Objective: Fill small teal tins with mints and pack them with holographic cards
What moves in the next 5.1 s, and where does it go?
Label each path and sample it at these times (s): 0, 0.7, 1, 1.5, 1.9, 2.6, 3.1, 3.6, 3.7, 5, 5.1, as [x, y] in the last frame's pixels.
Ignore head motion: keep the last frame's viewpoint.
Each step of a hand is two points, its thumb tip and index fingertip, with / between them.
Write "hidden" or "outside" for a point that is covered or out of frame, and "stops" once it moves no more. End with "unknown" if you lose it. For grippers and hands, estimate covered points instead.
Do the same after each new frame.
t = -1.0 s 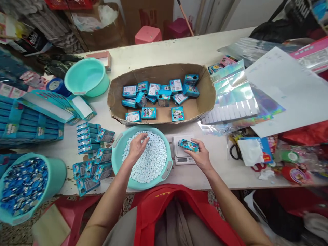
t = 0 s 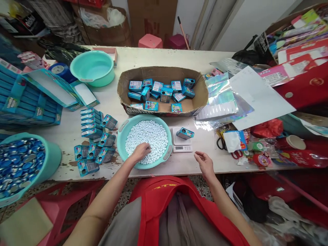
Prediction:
small teal tin: [185, 133] [185, 133] [185, 133] [185, 133] [185, 133] [185, 133] [185, 133] [185, 133] [185, 133] [141, 151] [116, 151]
left hand: [150, 150]/[150, 150] [178, 131]/[181, 132] [182, 126]/[186, 126] [166, 132]/[166, 133] [164, 137]/[164, 137] [172, 130]/[170, 132] [179, 128]/[181, 126] [162, 141]/[162, 140] [159, 144]/[159, 142] [141, 155]/[138, 148] [116, 155]/[111, 147]
right hand: [194, 152]/[196, 152] [204, 149]/[203, 149] [211, 154]/[210, 155] [208, 150]/[207, 150] [209, 150]/[207, 150] [208, 148]/[206, 148] [197, 137]/[195, 136] [198, 136]/[196, 135] [197, 136]/[196, 134] [151, 155]/[148, 145] [139, 155]/[137, 146]

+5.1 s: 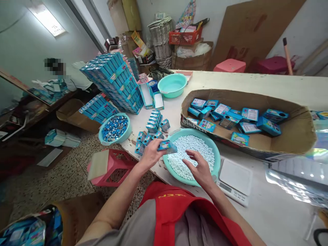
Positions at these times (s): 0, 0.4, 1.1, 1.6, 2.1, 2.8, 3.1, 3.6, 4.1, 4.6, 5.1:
small teal tin: [167, 146] [150, 127] [153, 132] stops
small teal tin: [165, 125] [165, 125] [165, 125] [165, 125] [165, 125] [165, 125] [165, 125] [163, 125] [164, 122] [166, 112] [166, 110]
small teal tin: [158, 136] [158, 136] [158, 136] [158, 136] [158, 136] [158, 136] [158, 136] [158, 136] [158, 136] [163, 126] [167, 117]
teal cardboard display tray: [147, 94] [147, 94] [147, 94] [147, 94] [147, 94] [145, 95] [144, 95] [156, 100] [168, 124] stops
left hand: [166, 149]/[165, 141] [147, 129]/[148, 124] [147, 131]/[150, 128] [149, 132]/[154, 124] [148, 119]/[151, 116] [141, 83]/[143, 84] [141, 84]/[144, 83] [147, 92]/[152, 89] [165, 108]/[171, 106] [158, 137]/[162, 133] [165, 117]/[169, 116]
right hand: [183, 159]/[184, 152] [155, 133]/[157, 129] [155, 133]/[157, 130] [153, 133]/[155, 130] [156, 130]/[158, 127] [155, 124]/[158, 124] [156, 122]/[158, 122] [166, 126]/[164, 120] [167, 125]/[168, 122] [170, 115]/[171, 112] [171, 115]/[170, 112]

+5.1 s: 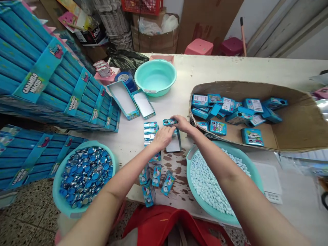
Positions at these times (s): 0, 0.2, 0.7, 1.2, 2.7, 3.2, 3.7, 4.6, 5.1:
small teal tin: [170, 122] [173, 121] [173, 115] stops
small teal tin: [173, 131] [176, 128] [175, 128] [176, 122] [173, 119] stops
small teal tin: [168, 184] [168, 184] [168, 184] [168, 184] [179, 133] [176, 132] [174, 131] stops
small teal tin: [145, 176] [145, 176] [145, 176] [145, 176] [145, 176] [145, 176] [146, 168] [141, 172] [178, 139]
small teal tin: [148, 195] [148, 195] [148, 195] [148, 195] [148, 195] [148, 195] [149, 192] [145, 181] [179, 143]
left hand: [171, 134]/[175, 129] [174, 131]/[177, 128] [174, 134]/[176, 118] [174, 129]/[176, 116] [176, 135]/[184, 125] [176, 135]/[185, 126] [144, 172]/[140, 161] [142, 181]/[140, 160] [173, 144]/[182, 131]
right hand: [173, 125]/[170, 120] [176, 125]/[172, 119] [179, 140]/[180, 134] [181, 142]/[180, 134] [171, 153]/[169, 149] [169, 156]/[169, 147] [146, 204]/[151, 187] [169, 158]/[168, 150] [170, 156]/[172, 148]

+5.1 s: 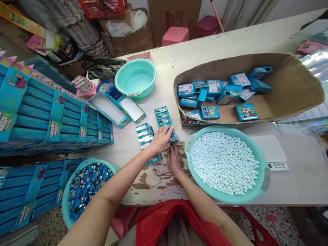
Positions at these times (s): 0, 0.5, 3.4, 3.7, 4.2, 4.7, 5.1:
small teal tin: [155, 160] hidden [148, 188] stops
small teal tin: [161, 110] [161, 110] [155, 147] [155, 147] [155, 146] [160, 145] [162, 143]
small teal tin: [162, 116] [162, 116] [157, 154] [157, 154] [159, 152] [161, 151] [163, 149]
small teal tin: [164, 122] [164, 122] [158, 161] [159, 161] [161, 159] [163, 158] [165, 157]
small teal tin: [167, 128] hidden [158, 169] [161, 169] [163, 167] [166, 166] [166, 164]
small teal tin: [172, 135] hidden [160, 177] [162, 178] [165, 175] [168, 174] [168, 172]
small teal tin: [174, 139] hidden [162, 187] [163, 187] [167, 184] [172, 181] [167, 183]
teal cardboard display tray: [166, 130] [166, 130] [160, 171] [161, 171] [164, 169] [166, 167] [166, 164]
teal display tray of tins: [147, 141] [147, 141] [145, 170] [145, 167] stops
left hand: [168, 141]/[173, 126] [170, 139]/[177, 127] [135, 162]/[137, 154] [131, 182]/[135, 175] [169, 195]/[170, 184] [164, 199]/[168, 198] [110, 186]/[105, 185]
right hand: [170, 154]/[169, 145] [169, 152]/[172, 143] [153, 159]/[163, 147] [159, 175]/[170, 159] [150, 148]/[154, 144] [154, 145]/[157, 140] [104, 205]/[105, 203]

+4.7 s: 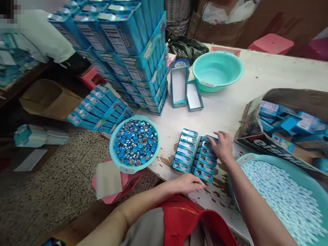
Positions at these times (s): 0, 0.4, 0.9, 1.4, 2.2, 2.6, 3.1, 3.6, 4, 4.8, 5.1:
handful of blue metal caps: hidden hidden [148, 146] [156, 149] [213, 183] [211, 182] [219, 186] [230, 185] [221, 183] [227, 182] [229, 180]
left hand: [200, 184]/[201, 186] [149, 144]/[144, 141] [147, 142]/[148, 142] [147, 134]/[147, 132] [175, 164]/[173, 156] [203, 172]/[204, 169] [198, 161]/[198, 159] [201, 162]/[199, 154] [214, 172]/[218, 176] [202, 156]/[200, 152] [202, 155]/[198, 149]
right hand: [207, 136]/[210, 134] [154, 153]/[153, 153] [151, 135]/[145, 138] [159, 139]/[155, 139] [213, 170]/[208, 172] [212, 168]/[203, 172] [218, 175]/[212, 176] [227, 173]/[221, 169] [217, 170]/[215, 171] [224, 170]/[219, 167] [224, 168]/[220, 165]

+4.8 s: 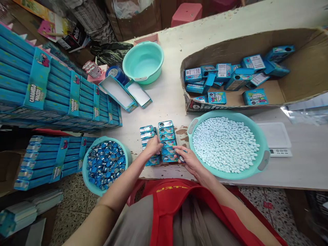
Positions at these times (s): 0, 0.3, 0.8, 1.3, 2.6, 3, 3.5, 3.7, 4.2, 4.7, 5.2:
handful of blue metal caps: [181, 157] [182, 154] [178, 153] [177, 152] [175, 151] [178, 148] [178, 144] [179, 149] [175, 149] hidden hidden
left hand: [162, 145]/[161, 142] [165, 143]/[160, 139] [172, 149]/[176, 143] [172, 147]/[174, 147] [172, 143]/[175, 143] [160, 130]/[159, 127] [163, 129]/[160, 127] [173, 142]/[174, 140] [168, 141]/[171, 138] [167, 139]/[169, 137] [162, 125]/[159, 121]
right hand: [174, 149]/[174, 147] [174, 147]/[173, 145] [171, 144]/[172, 145] [170, 142]/[173, 146] [169, 149]/[172, 149] [171, 141]/[170, 139] [177, 131]/[171, 134] [175, 132]/[173, 139] [169, 137]/[168, 139] [167, 137]/[169, 137] [166, 122]/[170, 121]

